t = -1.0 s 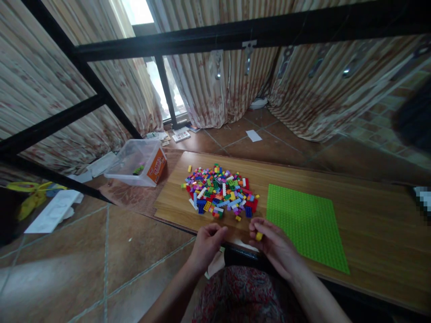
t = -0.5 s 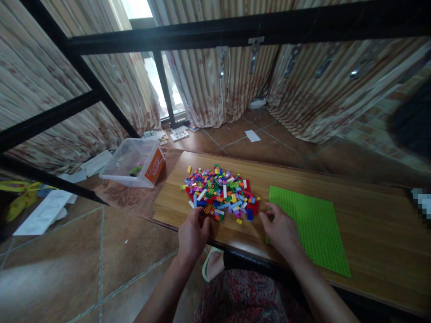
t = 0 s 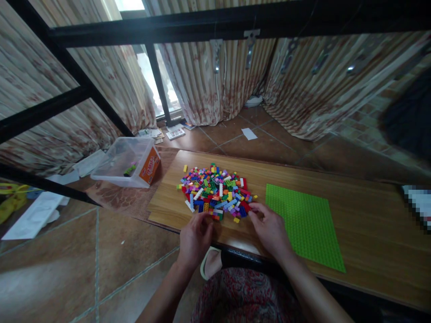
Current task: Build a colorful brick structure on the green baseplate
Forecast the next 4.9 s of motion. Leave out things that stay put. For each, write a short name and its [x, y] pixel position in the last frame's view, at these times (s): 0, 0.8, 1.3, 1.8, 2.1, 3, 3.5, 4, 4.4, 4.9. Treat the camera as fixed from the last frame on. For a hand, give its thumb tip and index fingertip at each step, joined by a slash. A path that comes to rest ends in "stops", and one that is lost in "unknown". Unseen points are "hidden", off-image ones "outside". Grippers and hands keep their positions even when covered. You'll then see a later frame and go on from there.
yellow brick: hidden hidden hidden hidden hidden hidden hidden [320, 207] [316, 207] [306, 201]
dark blue brick: [242, 212] [242, 212] hidden hidden hidden [236, 223] [280, 211] [279, 203] [281, 202] [284, 199]
small light blue brick: hidden hidden hidden hidden hidden [275, 206] [292, 212] stops
left hand: [212, 225]/[211, 217] [224, 224]/[222, 218] [234, 228]/[233, 224] [232, 226]/[232, 224] [230, 226]/[232, 224] [245, 228]/[244, 215] [286, 217]/[285, 204] [281, 208]/[281, 196] [279, 206]/[284, 199] [279, 201]/[289, 193]
right hand: [251, 212]/[247, 207] [262, 204]/[258, 208] [238, 208]/[235, 208] [237, 187]/[234, 189] [235, 186]/[234, 190] [276, 207]/[269, 203] [315, 227]/[307, 200] [321, 222]/[323, 200] [310, 208]/[306, 199] [308, 199]/[301, 195]

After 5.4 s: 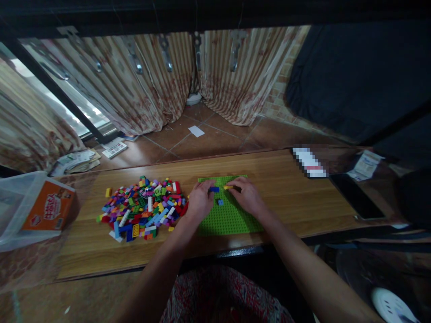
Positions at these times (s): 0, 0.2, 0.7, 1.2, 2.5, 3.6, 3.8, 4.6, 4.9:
small light blue brick: [220, 202] [220, 202] [220, 202] hidden [221, 189] [223, 191] hidden hidden hidden
left hand: [211, 193]/[217, 183] [212, 193]/[219, 185] [213, 194]/[220, 190] [213, 194]/[220, 189] [213, 202]/[220, 192] [215, 209]/[217, 189] [217, 213]/[222, 190] [216, 206]/[224, 190] [213, 209]/[223, 192]
right hand: [229, 188]/[225, 187] [229, 187]/[226, 187] [225, 197]/[221, 193] [224, 189]/[221, 187] [222, 191]/[220, 191] [228, 191]/[225, 190] stops

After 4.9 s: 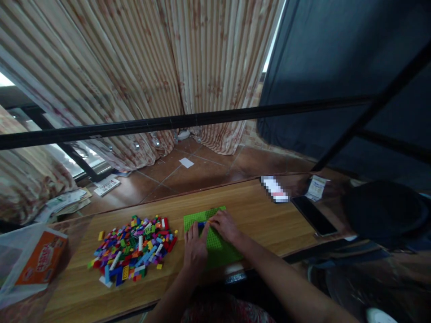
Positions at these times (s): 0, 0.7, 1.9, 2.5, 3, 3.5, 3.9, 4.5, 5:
left hand: [199, 241]/[207, 224] [196, 250]/[195, 240] [198, 255]/[196, 239] [198, 254]/[197, 238] [201, 253]/[204, 235] [192, 261]/[191, 243] [196, 289]/[199, 270] [189, 291]/[191, 272] [139, 291]/[143, 281]
right hand: [210, 223]/[209, 224] [192, 212]/[194, 207] [187, 217]/[192, 206] [193, 209]/[196, 203] [197, 216]/[201, 206] unknown

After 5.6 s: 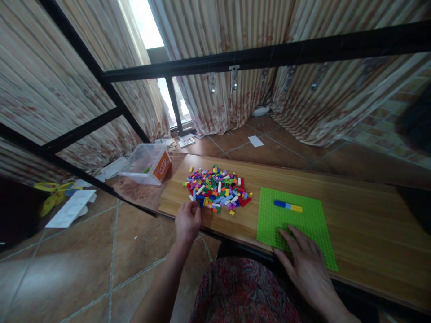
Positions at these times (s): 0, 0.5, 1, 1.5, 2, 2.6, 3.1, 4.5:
dark blue brick: [201, 201] [199, 199] [264, 227] [301, 217] [300, 211] [300, 211] [300, 212] hidden
left hand: [198, 209]/[197, 205] [198, 206]/[195, 203] [264, 230]/[262, 229] [299, 224]/[301, 228] [296, 220]/[302, 214] [295, 223]/[297, 209] [296, 224]/[297, 209] unknown
right hand: [277, 251]/[280, 232] [278, 248]/[279, 231] [283, 238]/[276, 226] [304, 220]/[302, 214] [306, 210]/[302, 212] [308, 210]/[302, 212] [308, 210]/[302, 211] [305, 209]/[301, 213]

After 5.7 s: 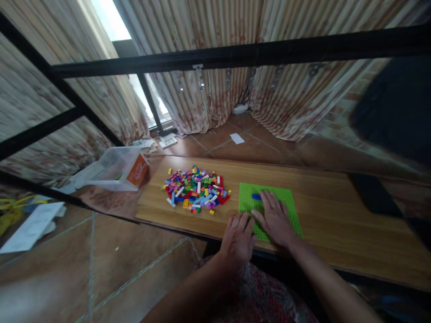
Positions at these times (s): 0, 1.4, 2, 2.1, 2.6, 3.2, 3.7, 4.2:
dark green brick: hidden hidden hidden hidden [180, 190] [225, 204] [213, 217] [212, 216]
left hand: [255, 237]/[256, 220] [181, 201]/[181, 192] [181, 194]/[183, 192] [182, 195]/[184, 191] [184, 193]/[183, 190] [223, 206]/[225, 204] [209, 218]/[213, 214] [187, 207]/[187, 202]
right hand: [256, 211]/[261, 193] [260, 213]/[261, 203] [259, 212]/[259, 205] [260, 211]/[259, 205] [298, 207]/[289, 202] [291, 207]/[283, 204] [286, 208]/[281, 205] [284, 209]/[281, 207]

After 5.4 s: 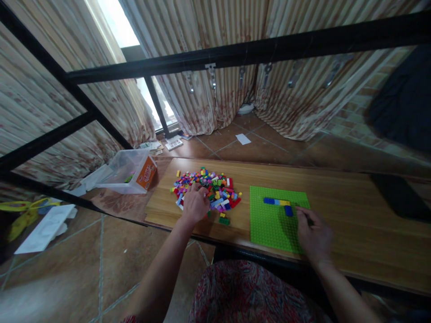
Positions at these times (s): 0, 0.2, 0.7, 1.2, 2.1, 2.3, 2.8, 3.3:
small red brick: hidden hidden hidden [277, 212] [291, 218] stops
left hand: [204, 198]/[208, 194] [211, 191]/[215, 185] [223, 180]/[225, 181] [282, 215]/[284, 217] [288, 216]/[289, 220] [286, 214]/[288, 217] stops
right hand: [300, 212]/[295, 210] [299, 212]/[294, 210] [300, 210]/[292, 208] [313, 212]/[303, 209] [295, 219]/[291, 223] [296, 218]/[292, 222] [291, 216]/[292, 219] [295, 215]/[296, 220]

